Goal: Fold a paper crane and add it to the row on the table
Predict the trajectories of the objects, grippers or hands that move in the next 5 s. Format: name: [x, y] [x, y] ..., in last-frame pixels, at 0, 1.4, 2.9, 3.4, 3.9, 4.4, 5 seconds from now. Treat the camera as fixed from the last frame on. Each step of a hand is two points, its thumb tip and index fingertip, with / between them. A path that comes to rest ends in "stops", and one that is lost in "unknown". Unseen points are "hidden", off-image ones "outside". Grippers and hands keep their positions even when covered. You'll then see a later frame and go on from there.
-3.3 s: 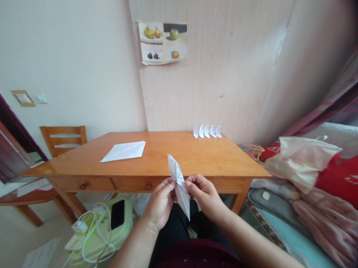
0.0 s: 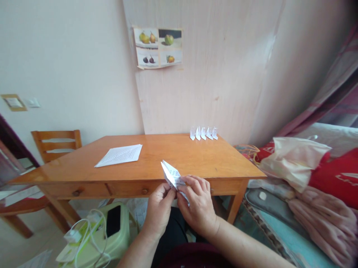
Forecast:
white folded paper crane: [174, 179] [171, 177] [177, 187] [178, 188] [181, 192] [181, 194] [180, 187]
left hand: [177, 188]/[177, 193] [176, 186]/[178, 183] [175, 185]/[176, 190] [175, 186]/[176, 193] [179, 189]/[181, 193] stops
right hand: [182, 195]/[177, 192] [180, 198]/[175, 189] [179, 198]/[178, 206] [181, 194]/[180, 197] [185, 188]/[186, 195] [185, 189]/[186, 198] [184, 189]/[182, 190]

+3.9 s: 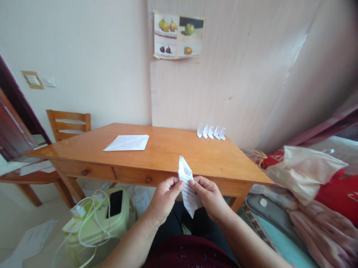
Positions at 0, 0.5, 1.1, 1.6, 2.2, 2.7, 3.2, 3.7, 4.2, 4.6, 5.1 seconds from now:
white folded paper crane: [187, 185] [186, 186] [186, 180] [184, 176] [182, 180] [187, 186] stops
left hand: [185, 182]/[186, 186] [184, 182]/[186, 185] [185, 184]/[184, 185] [189, 184]/[188, 180] [182, 181]/[183, 176] [186, 183]/[188, 180] [189, 187]/[187, 186] [188, 186]/[188, 184] [189, 187]/[190, 184] [188, 186]/[188, 187] [190, 187]/[189, 191]
right hand: [192, 181]/[191, 189] [191, 182]/[191, 192] [190, 183]/[187, 183] [191, 183]/[186, 181] [194, 181]/[190, 178] [191, 182]/[191, 189] [190, 183]/[191, 191] [191, 183]/[191, 190] [191, 183]/[192, 191] [194, 181]/[193, 177] [196, 181]/[196, 178]

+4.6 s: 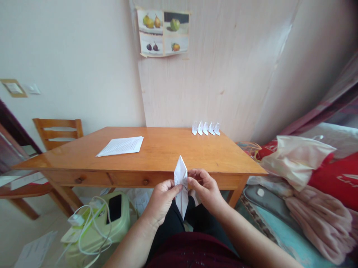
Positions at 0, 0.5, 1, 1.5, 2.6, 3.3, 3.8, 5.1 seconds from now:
right hand: [189, 179]/[189, 175] [191, 179]/[191, 176] [188, 191]/[183, 187] [188, 195]/[180, 190] [189, 181]/[189, 186] [188, 183]/[190, 183] [187, 184]/[191, 183] [185, 190]/[180, 187]

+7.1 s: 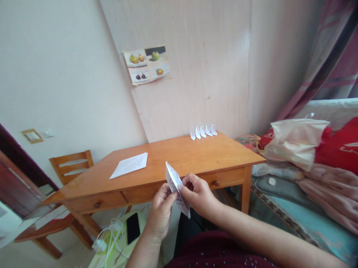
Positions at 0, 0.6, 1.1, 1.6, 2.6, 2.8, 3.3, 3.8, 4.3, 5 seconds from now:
white folded paper crane: [177, 189] [174, 193] [179, 196] [181, 196] [182, 195] [182, 194] [183, 196] stops
left hand: [177, 192]/[178, 187] [174, 191]/[173, 190] [176, 193]/[178, 192] [178, 192]/[179, 196] [175, 191]/[173, 182] [174, 191]/[173, 184] [177, 192]/[179, 187] stops
right hand: [180, 188]/[185, 189] [175, 190]/[180, 192] [180, 189]/[185, 192] [182, 189]/[188, 195] [184, 187]/[191, 193] [184, 187]/[191, 192] [184, 188]/[191, 193] [185, 188]/[192, 193] [185, 189]/[185, 173] [188, 190]/[186, 187]

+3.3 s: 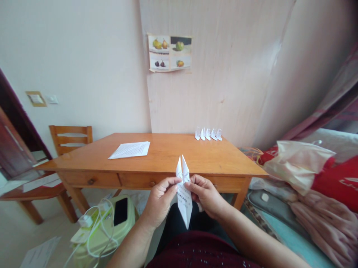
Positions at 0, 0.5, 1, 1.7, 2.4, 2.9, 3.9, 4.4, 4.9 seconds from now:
left hand: [178, 186]/[180, 181] [182, 191]/[183, 182] [183, 191]/[182, 183] [181, 189]/[181, 183] [182, 188]/[175, 175] [183, 187]/[180, 184] [178, 184]/[175, 188] [179, 185]/[176, 188] [177, 184]/[174, 185]
right hand: [187, 183]/[192, 189] [188, 183]/[193, 190] [188, 185]/[188, 169] [190, 186]/[188, 183] [182, 189]/[186, 185] [186, 184]/[186, 185] [183, 188]/[186, 195] [184, 188]/[184, 195] [183, 194]/[185, 194]

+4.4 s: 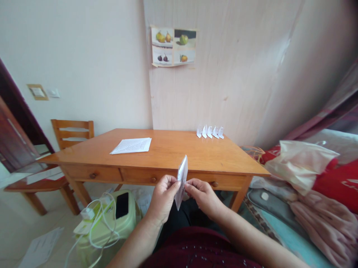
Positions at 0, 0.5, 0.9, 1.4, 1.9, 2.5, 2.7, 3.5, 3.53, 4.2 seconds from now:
right hand: [185, 185]/[185, 191] [185, 190]/[187, 190] [186, 188]/[188, 189] [185, 183]/[186, 185] [188, 184]/[191, 179] [188, 186]/[191, 184] [189, 186]/[190, 185] [189, 184]/[190, 182] [189, 184]/[190, 181] [188, 184]/[189, 186]

